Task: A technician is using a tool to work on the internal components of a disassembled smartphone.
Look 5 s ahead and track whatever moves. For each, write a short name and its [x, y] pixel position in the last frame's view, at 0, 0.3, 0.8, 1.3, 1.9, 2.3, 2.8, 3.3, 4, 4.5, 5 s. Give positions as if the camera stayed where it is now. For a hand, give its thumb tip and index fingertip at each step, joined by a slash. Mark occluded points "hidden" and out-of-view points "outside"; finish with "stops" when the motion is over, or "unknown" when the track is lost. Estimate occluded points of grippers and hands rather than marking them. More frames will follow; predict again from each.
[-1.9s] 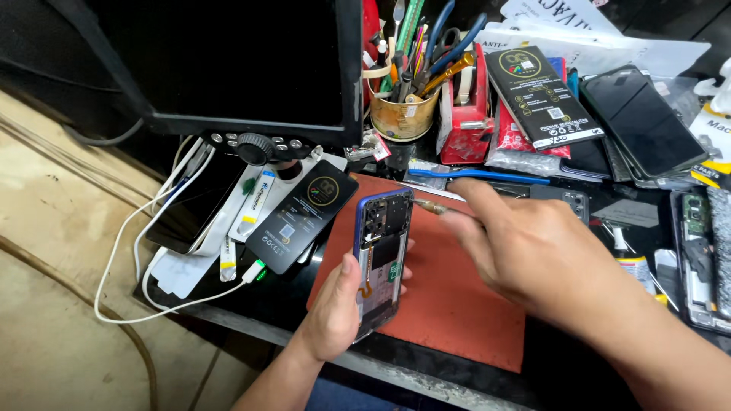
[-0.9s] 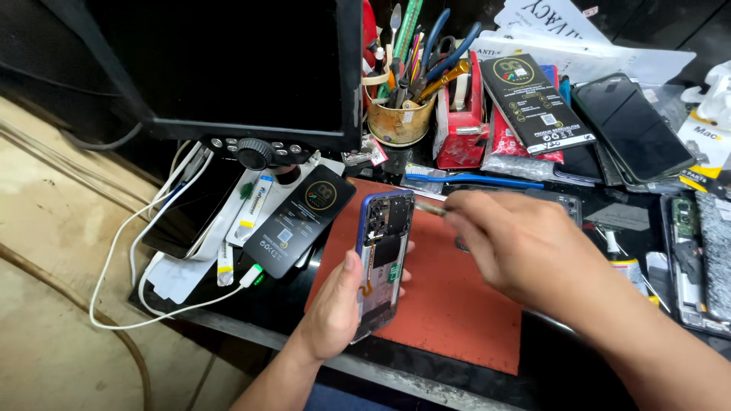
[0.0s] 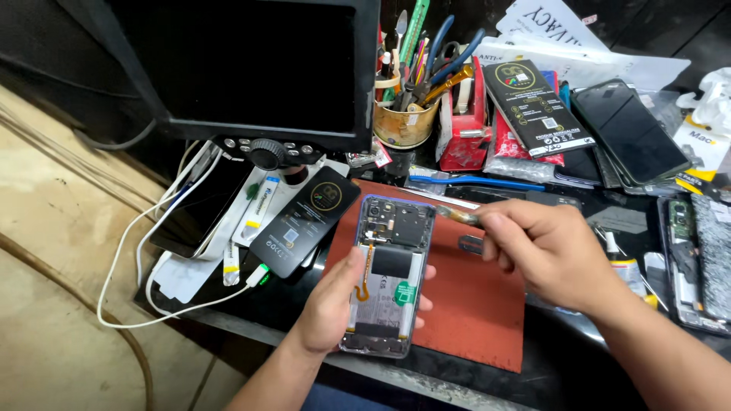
opened blue smartphone with exposed internals: [387, 277] [421, 292] [421, 282] stops
precision screwdriver with taped tip: [475, 221] [518, 230] [557, 261] [604, 256] [656, 245] [647, 249] [675, 250] [617, 251] [491, 244] [484, 237] [470, 232]
left hand: [353, 245]/[419, 253] [411, 260]/[427, 280] [424, 257]/[390, 256] [585, 244]/[569, 236] [575, 243]/[574, 240] [606, 219]/[612, 211] [542, 213]/[533, 225] outside/[425, 396] [432, 345]/[425, 307] [428, 325]/[389, 249] [427, 327]/[391, 250]
right hand: [488, 220]/[477, 233] [534, 221]/[513, 243] [574, 265]/[550, 265] [626, 258]/[599, 255] [671, 243]/[644, 239] [660, 246]/[635, 238] [696, 251]/[662, 255] [636, 252]/[607, 255] [491, 247]/[477, 239] [483, 241]/[469, 234] [468, 239]/[478, 239]

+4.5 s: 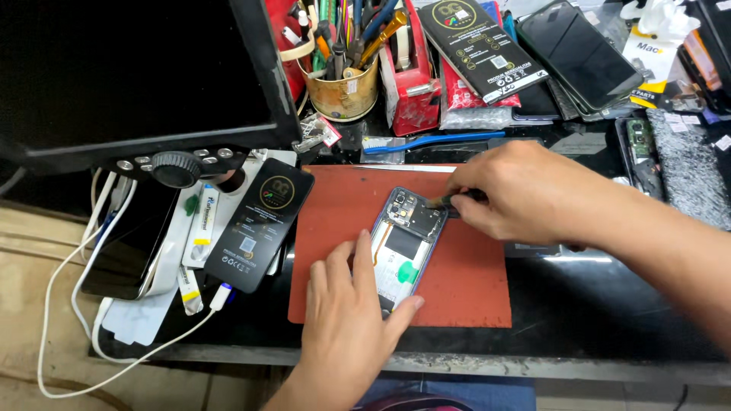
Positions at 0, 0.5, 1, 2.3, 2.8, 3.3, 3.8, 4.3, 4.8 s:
opened blue smartphone with exposed internals: [400, 253] [400, 253] [400, 253] [406, 261] [403, 249] [409, 248] [407, 237] [439, 167] [441, 183]
precision screwdriver with taped tip: [459, 199] [444, 197] [443, 196] [435, 189] [447, 187] [454, 190] [497, 182] [570, 179] [586, 155]
left hand: [419, 302]/[363, 233] [419, 302]/[365, 232] [419, 302]/[365, 231] [428, 304]/[368, 213] [410, 270]/[383, 205] [407, 242]/[395, 207] [387, 229]/[391, 196] [399, 133]/[456, 122] [404, 152]/[452, 131]
right hand: [459, 203]/[443, 199] [443, 205]/[453, 202] [446, 202]/[450, 201] [454, 214]/[434, 196] [442, 196]/[447, 182] [452, 194]/[463, 187] [505, 196]/[479, 167] [569, 190]/[561, 169] [549, 198]/[566, 194]

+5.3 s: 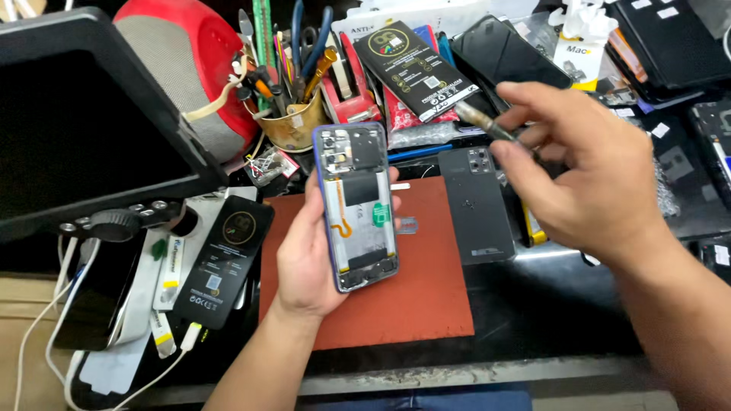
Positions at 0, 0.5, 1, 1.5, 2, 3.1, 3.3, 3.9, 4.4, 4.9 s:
opened blue smartphone with exposed internals: [355, 207] [393, 229] [398, 236] [404, 233] [399, 234] [396, 237] [395, 234] [397, 236] [393, 236] [399, 245]
precision screwdriver with taped tip: [505, 136] [465, 187] [466, 187] [473, 190] [471, 185] [475, 186] [473, 187] [469, 188] [469, 184] [460, 182]
left hand: [321, 191]/[350, 156] [364, 207]/[397, 179] [376, 218]/[400, 184] [391, 216]/[412, 179] [389, 214]/[409, 179] [386, 211]/[407, 179] [385, 211]/[406, 181] [388, 211]/[409, 179] [382, 212]/[402, 180] [373, 211]/[426, 213]
right hand: [501, 154]/[500, 98] [475, 184]/[466, 173] [480, 182]/[469, 177] [471, 199]/[461, 181] [475, 192]/[465, 161] [470, 192]/[464, 176] [469, 194]/[463, 179] [461, 200]/[464, 164] [467, 191]/[459, 177] [461, 193]/[455, 175]

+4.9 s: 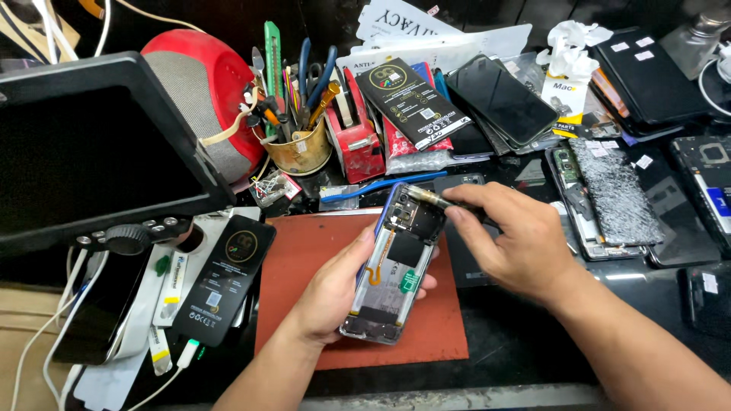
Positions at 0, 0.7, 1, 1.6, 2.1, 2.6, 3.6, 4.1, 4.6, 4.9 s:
opened blue smartphone with exposed internals: [394, 264] [391, 260] [388, 260] [391, 252] [384, 257] stops
precision screwdriver with taped tip: [451, 205] [457, 200] [452, 211] [453, 212] [451, 210] [451, 211] [454, 211] [449, 223] stops
left hand: [370, 231]/[420, 234] [365, 230]/[416, 231] [372, 233]/[402, 211] [381, 237]/[399, 202] [378, 236]/[399, 204] [378, 233]/[400, 203] [373, 230]/[399, 205] [373, 232]/[401, 209] [379, 234]/[399, 203] [381, 237]/[399, 203]
right hand: [452, 215]/[447, 199] [456, 208]/[452, 194] [453, 214]/[448, 201] [451, 218]/[444, 203] [450, 218]/[446, 190] [450, 217]/[447, 190] [448, 216]/[445, 201] [441, 224]/[433, 212] [435, 230]/[433, 213] [439, 234]/[433, 215]

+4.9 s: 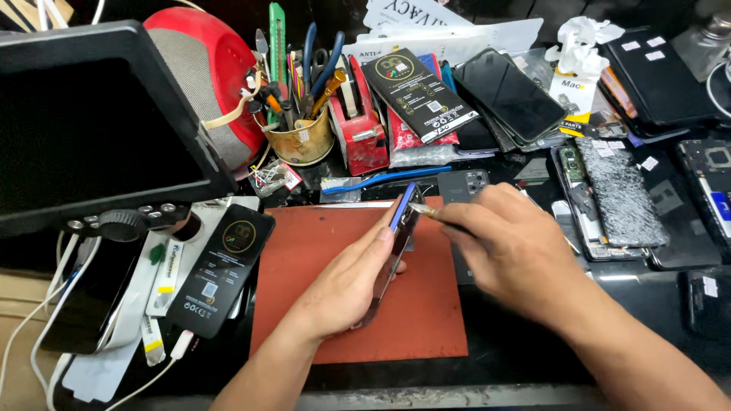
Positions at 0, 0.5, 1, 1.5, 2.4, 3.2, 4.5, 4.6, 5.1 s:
precision screwdriver with taped tip: [455, 223] [454, 219] [452, 218] [450, 219] [441, 230] [442, 232] [440, 230] stops
left hand: [388, 232]/[405, 197] [381, 223]/[407, 198] [377, 221]/[405, 197] [377, 219]/[407, 200] [372, 219]/[405, 207] [379, 223]/[402, 194] [370, 218]/[405, 203] [370, 218]/[406, 209] [363, 213]/[404, 216]
right hand: [446, 230]/[441, 211] [451, 223]/[444, 198] [450, 221]/[438, 198] [440, 228]/[433, 205] [436, 237]/[429, 220] [431, 247]/[434, 225] [432, 238]/[432, 220] [432, 238]/[434, 220] [438, 234]/[433, 220]

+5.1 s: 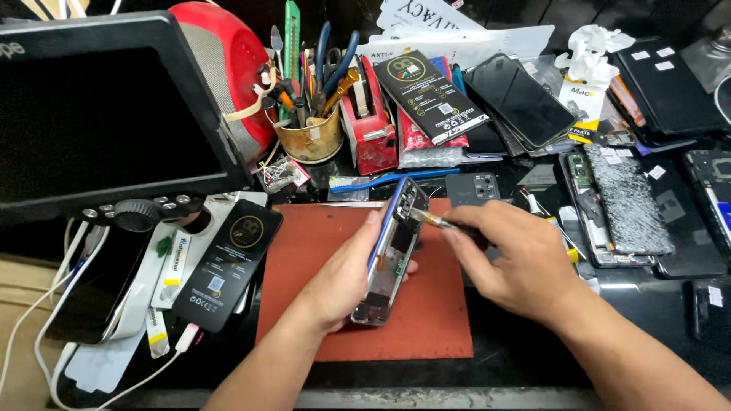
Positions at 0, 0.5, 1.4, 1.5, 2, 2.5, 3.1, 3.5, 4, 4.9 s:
opened blue smartphone with exposed internals: [388, 251] [396, 251] [395, 251] [394, 251] [396, 252] [399, 246] [398, 247] [396, 250] [396, 253] [401, 241]
precision screwdriver with taped tip: [455, 227] [472, 209] [477, 210] [475, 210] [475, 210] [474, 209] [472, 210] [473, 209] [470, 221] [463, 224]
left hand: [374, 212]/[413, 217] [362, 211]/[424, 218] [366, 214]/[420, 211] [369, 215]/[421, 213] [376, 218]/[415, 201] [390, 226]/[414, 192] [389, 224]/[415, 192] [386, 223]/[412, 194] [383, 221]/[412, 197] [397, 234]/[409, 193]
right hand: [449, 235]/[444, 221] [466, 215]/[468, 198] [480, 211]/[473, 198] [478, 212]/[471, 199] [476, 211]/[471, 199] [476, 214]/[471, 190] [477, 213]/[467, 189] [471, 216]/[464, 198] [463, 224]/[455, 210] [455, 231]/[450, 214]

